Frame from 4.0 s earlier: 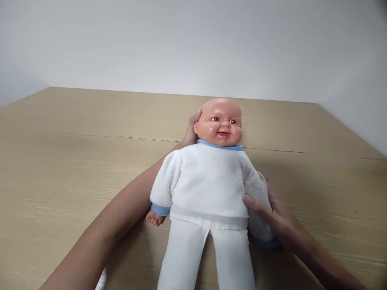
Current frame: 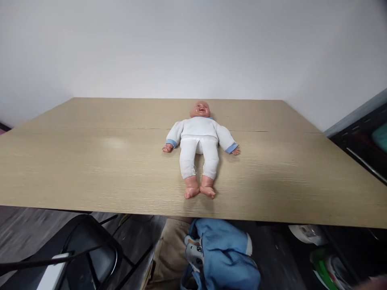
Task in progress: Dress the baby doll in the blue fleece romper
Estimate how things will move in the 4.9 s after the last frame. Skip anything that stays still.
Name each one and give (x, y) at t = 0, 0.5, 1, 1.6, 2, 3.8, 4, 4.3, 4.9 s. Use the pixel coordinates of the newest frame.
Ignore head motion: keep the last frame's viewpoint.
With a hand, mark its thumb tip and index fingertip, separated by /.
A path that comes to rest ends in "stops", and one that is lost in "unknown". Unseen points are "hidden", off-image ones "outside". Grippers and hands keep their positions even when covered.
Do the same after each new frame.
blue fleece romper: (221, 254) (223, 260) (216, 281) (228, 289) (243, 163) (207, 127) (208, 120) (210, 137) (200, 191)

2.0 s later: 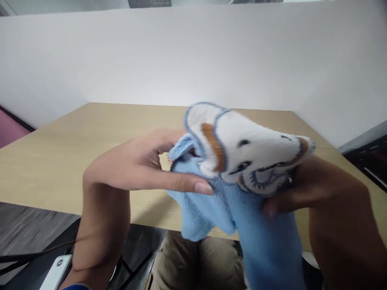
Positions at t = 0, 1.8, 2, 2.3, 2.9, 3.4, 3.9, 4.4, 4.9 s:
blue fleece romper: (245, 193) (212, 148) (214, 143) (215, 158) (201, 207) (199, 193) (198, 201) (198, 195) (198, 180)
right hand: (263, 217)/(245, 187) (222, 168)/(220, 172) unknown

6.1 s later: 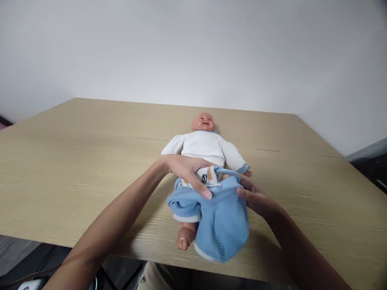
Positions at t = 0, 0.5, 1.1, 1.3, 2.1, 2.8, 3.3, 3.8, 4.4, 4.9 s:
blue fleece romper: (213, 208) (216, 211) (215, 211) (214, 206) (217, 204) (218, 218) (210, 226) (207, 227) (214, 205) (206, 194)
left hand: (202, 204)/(216, 191) (200, 208)/(213, 203) (197, 215)/(211, 209) (190, 223)/(211, 215) (199, 223)/(215, 211) (221, 211)/(226, 204) (203, 222)/(211, 198) (207, 230)/(214, 198) (204, 215)/(208, 197) (188, 183)/(186, 179)
right hand: (233, 192)/(218, 181) (239, 209)/(226, 202) (248, 222)/(225, 208) (238, 196)/(226, 194) (228, 224)/(222, 203) (225, 223)/(223, 215) (223, 233)/(223, 220) (218, 234)/(225, 215) (226, 218)/(225, 204) (225, 174)/(224, 175)

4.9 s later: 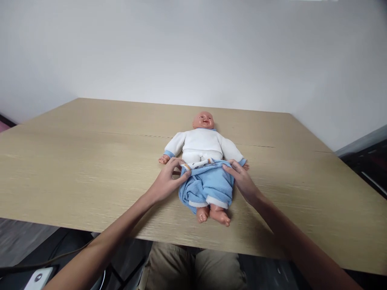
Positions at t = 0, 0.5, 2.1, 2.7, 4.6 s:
blue fleece romper: (207, 184) (205, 187) (201, 172) stops
left hand: (191, 174)/(188, 170) (183, 170)/(184, 171) unknown
right hand: (224, 166)/(223, 168) (224, 172)/(223, 172) (224, 151)/(217, 149) (224, 152)/(220, 149) (225, 150)/(222, 148)

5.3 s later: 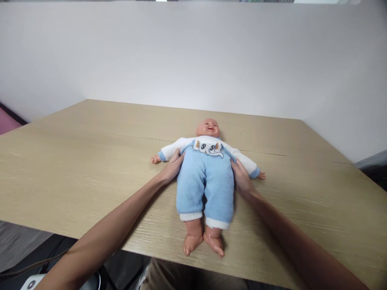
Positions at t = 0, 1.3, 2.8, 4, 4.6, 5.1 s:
left hand: (187, 153)/(187, 156) (183, 148)/(184, 152) (174, 151)/(174, 149) (189, 134)/(188, 139) unknown
right hand: (230, 159)/(227, 156) (231, 144)/(230, 155) (190, 143)/(181, 140) (205, 143)/(208, 142) (206, 143)/(208, 141) (205, 141)/(205, 138)

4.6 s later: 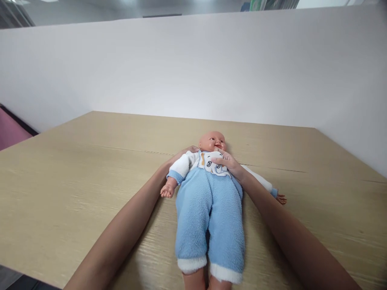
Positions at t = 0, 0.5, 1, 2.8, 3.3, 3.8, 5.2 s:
right hand: (211, 160)/(214, 156) (210, 158)/(210, 153) (229, 167)/(234, 162) unknown

